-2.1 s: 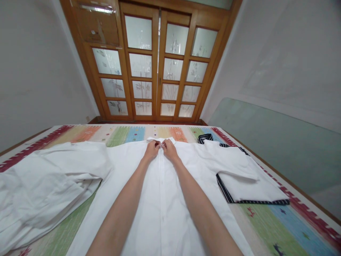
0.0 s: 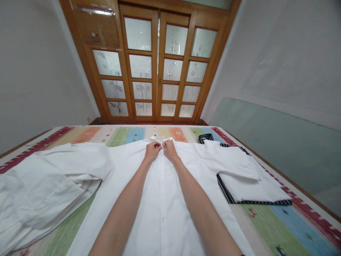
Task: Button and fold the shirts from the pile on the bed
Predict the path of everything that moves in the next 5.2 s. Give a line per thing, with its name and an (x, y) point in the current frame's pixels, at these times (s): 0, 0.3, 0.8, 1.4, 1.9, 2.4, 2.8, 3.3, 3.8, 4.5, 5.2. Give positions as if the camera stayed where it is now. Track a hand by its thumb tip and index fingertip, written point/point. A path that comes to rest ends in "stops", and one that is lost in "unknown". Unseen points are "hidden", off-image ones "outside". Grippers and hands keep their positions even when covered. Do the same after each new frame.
left hand: (161, 147)/(161, 147) (161, 147)/(161, 146) (161, 147)/(161, 148) (156, 146)/(159, 146) (152, 142)/(150, 142) (150, 142)/(146, 136) (150, 146)/(148, 138) (152, 147)/(147, 137) (152, 146)/(147, 138) (154, 147)/(152, 144) (145, 141)/(148, 141)
right hand: (164, 145)/(161, 147) (164, 144)/(162, 147) (164, 144)/(162, 143) (166, 145)/(165, 145) (172, 144)/(171, 142) (173, 144)/(171, 144) (169, 145)/(170, 143) (166, 145)/(166, 144) (164, 147)/(165, 146) (173, 142)/(172, 138) (175, 141)/(173, 139)

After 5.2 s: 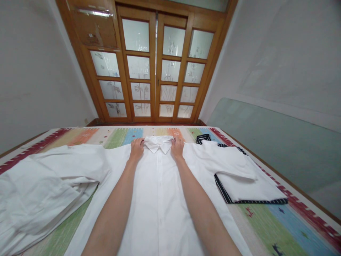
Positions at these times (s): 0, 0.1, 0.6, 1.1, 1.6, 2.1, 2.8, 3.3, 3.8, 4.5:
white collared button-up shirt: (160, 191) (160, 191) (160, 191) (160, 191) (160, 192) (159, 192) (161, 202) (161, 202) (161, 199) (161, 197)
left hand: (143, 142)/(146, 142) (144, 143)/(146, 141) (145, 143)/(145, 141) (147, 147)/(146, 143) (150, 153)/(147, 145) (143, 152)/(137, 145) (134, 167)/(127, 158) (132, 169)/(134, 166) (158, 162)/(159, 160) (155, 162)/(158, 162)
right hand: (173, 141)/(171, 140) (174, 142)/(171, 140) (174, 142)/(173, 137) (175, 146)/(173, 144) (171, 151)/(173, 145) (173, 150)/(180, 144) (172, 154)/(173, 150) (160, 161)/(161, 161) (162, 159)/(160, 160) (159, 161)/(160, 162)

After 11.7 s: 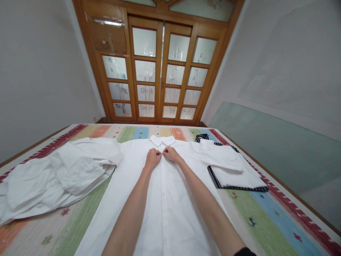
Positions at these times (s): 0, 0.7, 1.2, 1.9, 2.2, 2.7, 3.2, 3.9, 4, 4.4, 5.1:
left hand: (159, 154)/(161, 155) (162, 154)/(162, 154) (161, 154)/(161, 154) (143, 158)/(137, 152) (145, 163)/(144, 155) (155, 155)/(155, 148) (149, 147)/(146, 141) (146, 164)/(144, 154) (144, 174)/(144, 162) (136, 220)/(141, 195) outside/(91, 248)
right hand: (163, 154)/(163, 155) (164, 152)/(158, 150) (162, 151)/(160, 150) (179, 151)/(183, 146) (175, 152)/(173, 146) (172, 148)/(173, 142) (171, 148)/(174, 143) (184, 202)/(180, 183) (186, 216)/(180, 193) outside/(179, 234) outside/(238, 231)

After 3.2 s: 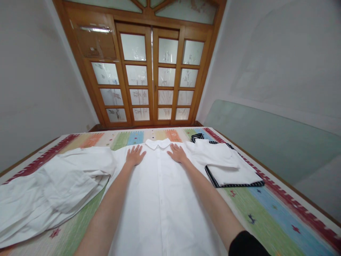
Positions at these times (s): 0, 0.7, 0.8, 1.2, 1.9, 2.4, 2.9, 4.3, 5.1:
white collared button-up shirt: (161, 188) (161, 188) (161, 188) (161, 188) (161, 188) (161, 188) hidden (162, 194) (162, 196)
left hand: (145, 152)/(142, 147) (142, 170)/(140, 160) (141, 181)/(140, 168) (134, 233)/(139, 205) outside (144, 209)/(148, 197) (152, 194)/(153, 182) (159, 177)/(159, 177) (158, 175)/(159, 181)
right hand: (168, 151)/(171, 145) (184, 206)/(179, 187) (186, 222)/(179, 198) outside/(180, 243) outside/(240, 232) (178, 202)/(179, 201) unknown

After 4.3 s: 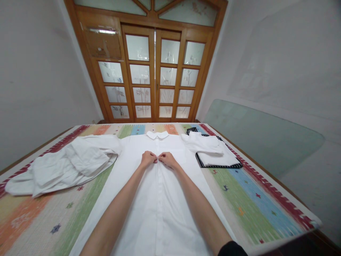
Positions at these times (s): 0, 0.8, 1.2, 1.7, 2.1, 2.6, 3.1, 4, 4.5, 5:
left hand: (156, 159)/(157, 159) (156, 157)/(156, 161) (155, 158)/(156, 160) (153, 160)/(153, 156) (142, 158)/(138, 151) (134, 158)/(129, 152) (142, 172)/(142, 162) (152, 174)/(156, 175) (151, 174)/(157, 175) (157, 177)/(160, 175)
right hand: (159, 158)/(157, 159) (159, 158)/(157, 159) (159, 158)/(159, 161) (159, 159)/(157, 158) (158, 165)/(156, 158) (167, 153)/(169, 147) (159, 184)/(156, 170) (156, 187)/(159, 187) (156, 173)/(160, 177) (159, 177)/(160, 179)

